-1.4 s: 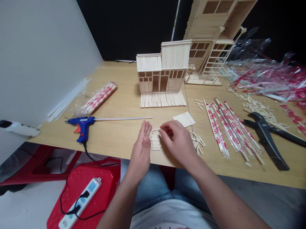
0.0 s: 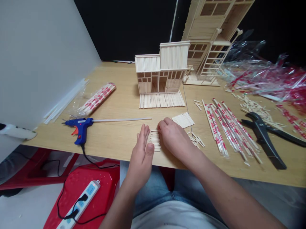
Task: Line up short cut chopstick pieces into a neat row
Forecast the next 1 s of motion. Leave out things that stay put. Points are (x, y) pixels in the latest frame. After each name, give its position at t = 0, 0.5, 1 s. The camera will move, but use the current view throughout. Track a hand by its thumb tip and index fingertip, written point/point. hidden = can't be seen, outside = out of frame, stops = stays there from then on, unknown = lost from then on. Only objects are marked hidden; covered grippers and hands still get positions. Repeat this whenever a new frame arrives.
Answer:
right hand: (164, 128)/(160, 130) (161, 126)/(157, 119) (169, 130)/(160, 118)

